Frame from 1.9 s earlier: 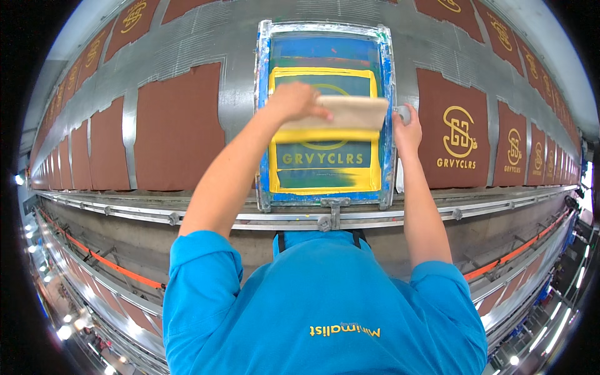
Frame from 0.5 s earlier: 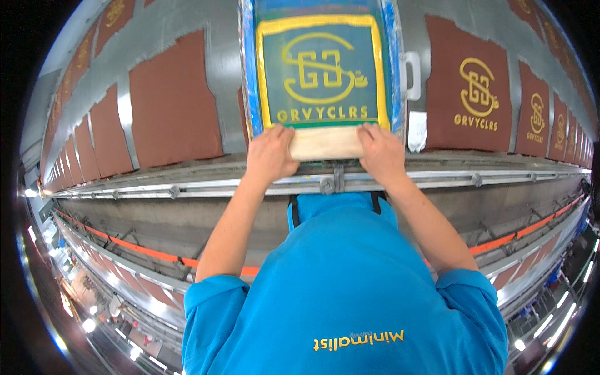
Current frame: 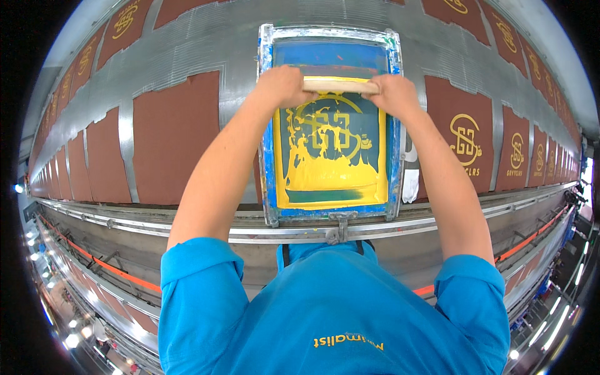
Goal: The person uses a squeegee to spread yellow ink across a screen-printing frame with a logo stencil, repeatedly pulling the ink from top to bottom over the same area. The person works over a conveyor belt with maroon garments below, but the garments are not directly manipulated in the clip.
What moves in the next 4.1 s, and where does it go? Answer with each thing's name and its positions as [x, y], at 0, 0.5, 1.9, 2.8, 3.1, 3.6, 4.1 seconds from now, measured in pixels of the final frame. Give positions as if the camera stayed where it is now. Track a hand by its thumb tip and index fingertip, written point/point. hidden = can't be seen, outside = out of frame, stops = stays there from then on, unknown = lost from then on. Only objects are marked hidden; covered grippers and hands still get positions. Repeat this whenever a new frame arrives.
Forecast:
wooden squeegee: [336, 86] [331, 106] [213, 182] [184, 139] [178, 97] [183, 100] [184, 175]
blue screen-printing frame: [331, 127] [331, 127] [194, 145] [186, 136] [187, 138] [173, 143] [173, 143]
left hand: [314, 97]/[293, 90] [310, 117]/[291, 104] [217, 189]/[202, 177] [180, 149]/[176, 131] [173, 104]/[170, 93] [164, 115]/[159, 108] [163, 184]/[159, 176]
right hand: [366, 97]/[372, 91] [361, 112]/[366, 104] [289, 108]/[300, 98] [252, 119]/[269, 106] [248, 124]/[266, 112] [205, 105]/[212, 92] [216, 175]/[212, 166]

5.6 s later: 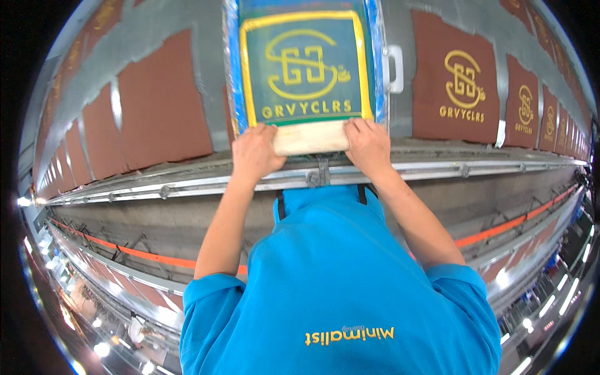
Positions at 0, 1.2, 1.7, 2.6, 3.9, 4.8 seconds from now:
wooden squeegee: [311, 137] [169, 140] [166, 136] [153, 70] [153, 65] [166, 161]
blue screen-printing frame: [307, 56] [160, 102] [169, 97] [151, 102] stops
left hand: [279, 151]/[274, 129] [169, 148]/[163, 137] [161, 143]/[167, 130] [140, 85]/[137, 83] [140, 82]/[135, 81] [157, 174]/[151, 161]
right hand: [346, 144]/[349, 135] [223, 67]/[233, 58] [217, 72]/[232, 61] [169, 68]/[177, 53] [171, 61]/[176, 52] [176, 163]/[179, 150]

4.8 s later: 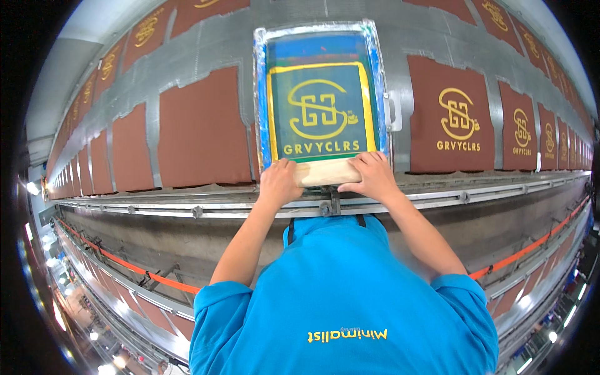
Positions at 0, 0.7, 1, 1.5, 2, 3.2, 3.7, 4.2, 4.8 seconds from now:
wooden squeegee: [325, 172] [272, 164] [207, 155] [205, 163] [197, 92] [204, 177] [201, 106] [201, 98] [201, 178]
blue screen-printing frame: [322, 101] [271, 105] [210, 122] [212, 122] [209, 124] [194, 126] stops
left hand: [299, 186]/[293, 168] [270, 172]/[263, 163] [210, 162]/[201, 153] [204, 170]/[204, 160] [196, 98]/[193, 87] [185, 186]/[187, 172] [187, 117]/[180, 116] [187, 110]/[180, 107] [191, 189]/[186, 178]
right hand: [348, 175]/[355, 161] [350, 81]/[359, 74] [271, 100]/[279, 93] [257, 105]/[269, 96] [255, 109]/[269, 101] [231, 180]/[224, 166] [218, 107]/[223, 103] [219, 97]/[222, 88] [208, 174]/[218, 157]

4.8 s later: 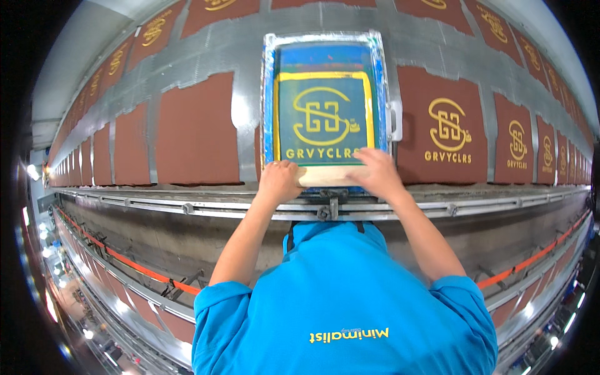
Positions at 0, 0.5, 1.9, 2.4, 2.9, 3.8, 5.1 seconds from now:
wooden squeegee: [327, 175] [319, 173] [209, 106] [214, 86] [209, 112] [209, 85] [206, 174]
blue screen-printing frame: [324, 112] [319, 112] [229, 122] [217, 124] stops
left hand: [301, 187]/[294, 173] [306, 181]/[308, 171] [205, 113]/[200, 103] [197, 96]/[193, 92] [192, 119]/[192, 111] [194, 97]/[188, 96] [202, 184]/[202, 175]
right hand: [350, 172]/[360, 154] [397, 92]/[403, 90] [268, 109]/[281, 101] [225, 83]/[241, 65] [233, 112]/[230, 106] [225, 87]/[231, 82] [275, 103]/[288, 97]

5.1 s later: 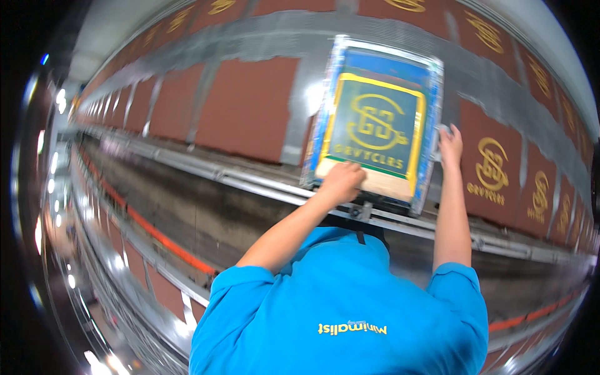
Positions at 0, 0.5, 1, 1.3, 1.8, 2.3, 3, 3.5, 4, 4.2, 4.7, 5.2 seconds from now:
wooden squeegee: [365, 179] [294, 150] [242, 137] [240, 138] [258, 74] [259, 75] [233, 145] [257, 72] [251, 89] [239, 130] [238, 150] [211, 138]
blue screen-printing frame: [375, 125] [308, 104] [258, 108] [258, 107] [258, 107] [241, 102] [241, 102] [241, 102] [241, 102] [241, 102] [244, 103] [221, 98]
left hand: [355, 188]/[361, 178] [294, 157]/[285, 144] [239, 144]/[238, 133] [239, 140]/[241, 132] [252, 79]/[251, 72] [243, 80]/[241, 75] [216, 148]/[219, 139] [239, 80]/[237, 77] [231, 92]/[233, 89] [219, 131]/[223, 124] [224, 154]/[228, 143] [205, 145]/[205, 136]
right hand: [440, 129]/[445, 126] [384, 97]/[393, 93] [306, 99]/[319, 95] [307, 102]/[321, 97] [305, 106]/[322, 101] [277, 80]/[284, 73] [256, 149]/[256, 145] [273, 77]/[278, 73] [270, 93]/[273, 87] [263, 138]/[260, 131] [298, 107]/[314, 101] [274, 81]/[288, 76]

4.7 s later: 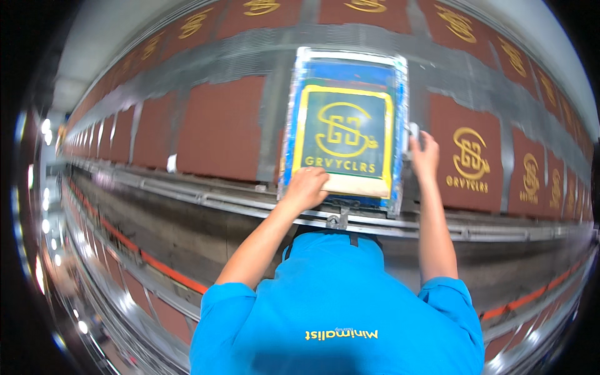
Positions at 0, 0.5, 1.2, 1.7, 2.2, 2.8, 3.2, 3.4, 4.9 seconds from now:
wooden squeegee: [343, 185] [304, 172] [232, 162] [234, 103] [239, 93] [232, 137] [224, 156] [233, 112] [229, 172]
blue screen-printing frame: [345, 129] [309, 120] [241, 125] [241, 125] [227, 122] [227, 122] [227, 122] [227, 122] [237, 124]
left hand: [324, 191]/[327, 178] [293, 181]/[293, 169] [229, 169]/[225, 160] [229, 109]/[226, 101] [223, 102]/[223, 97] [214, 144]/[217, 133] [209, 162]/[207, 155] [218, 121]/[214, 117] [219, 179]/[222, 168]
right hand: [408, 138]/[419, 132] [382, 107]/[392, 103] [290, 116]/[303, 110] [291, 119]/[305, 112] [251, 101]/[265, 90] [254, 139]/[252, 135] [246, 160]/[248, 156] [252, 116]/[256, 113] [303, 110]/[317, 109]

